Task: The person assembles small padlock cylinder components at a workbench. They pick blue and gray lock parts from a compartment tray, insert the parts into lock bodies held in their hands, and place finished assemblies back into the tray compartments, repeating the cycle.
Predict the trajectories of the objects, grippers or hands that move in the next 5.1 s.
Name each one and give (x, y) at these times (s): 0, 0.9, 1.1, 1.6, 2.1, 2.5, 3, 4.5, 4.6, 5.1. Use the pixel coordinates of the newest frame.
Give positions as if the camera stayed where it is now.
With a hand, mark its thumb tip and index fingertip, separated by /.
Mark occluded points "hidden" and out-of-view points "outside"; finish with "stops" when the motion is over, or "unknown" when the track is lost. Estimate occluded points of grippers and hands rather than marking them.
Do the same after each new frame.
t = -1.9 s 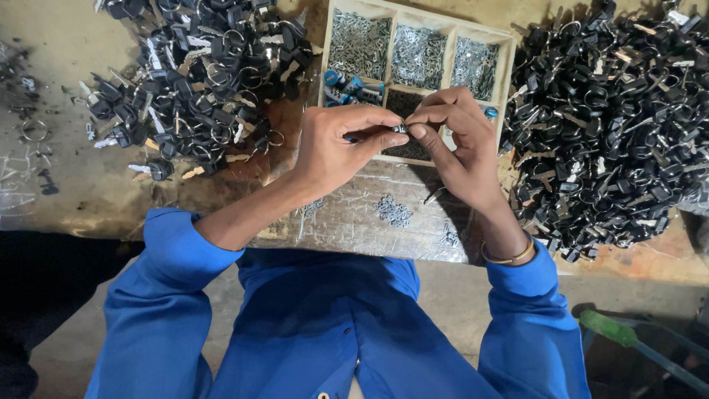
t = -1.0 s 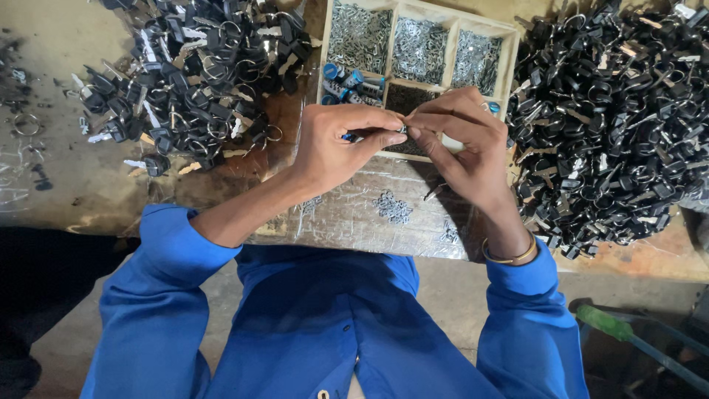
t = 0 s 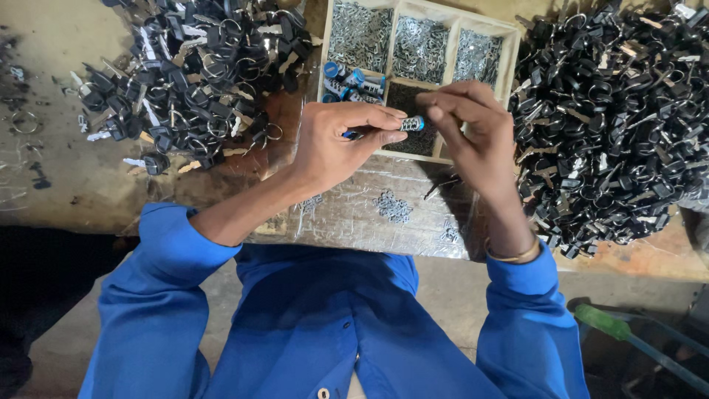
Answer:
right hand: (424, 118)/(421, 104) (419, 121)/(420, 115) (419, 122)/(423, 115) (436, 114)/(433, 103) (418, 127)/(417, 115) (428, 120)/(426, 110) (423, 126)/(416, 116) (422, 127)/(422, 111) (419, 129)/(420, 117) (447, 101)/(454, 106)

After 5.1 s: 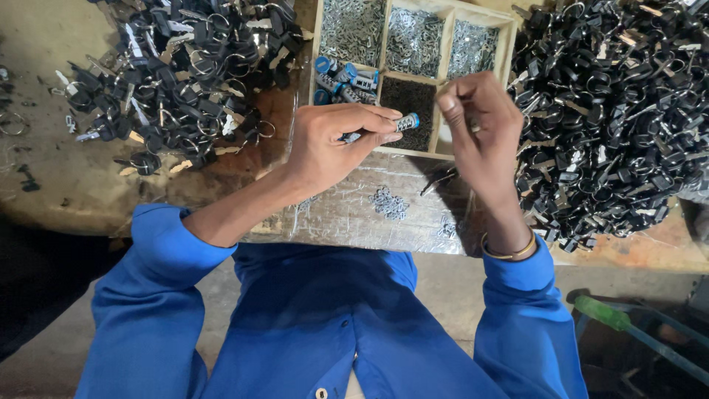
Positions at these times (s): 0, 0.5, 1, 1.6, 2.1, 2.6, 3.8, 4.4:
gray lock cylinder with blue cap: (407, 123) (402, 132) (368, 206) (253, 223) (313, 257) (342, 253) (329, 252) (329, 250)
left hand: (388, 132)/(393, 124) (388, 141)/(389, 130) (353, 219)/(348, 208) (250, 235)/(235, 223) (308, 267)/(301, 255) (338, 263)/(332, 252) (323, 264)/(316, 252) (325, 263)/(317, 252)
right hand: (441, 95)/(449, 99) (453, 137)/(447, 114) (415, 237)/(434, 244) (306, 253)/(312, 221) (358, 273)/(352, 266) (362, 262)/(367, 249) (353, 260)/(361, 240) (357, 265)/(357, 257)

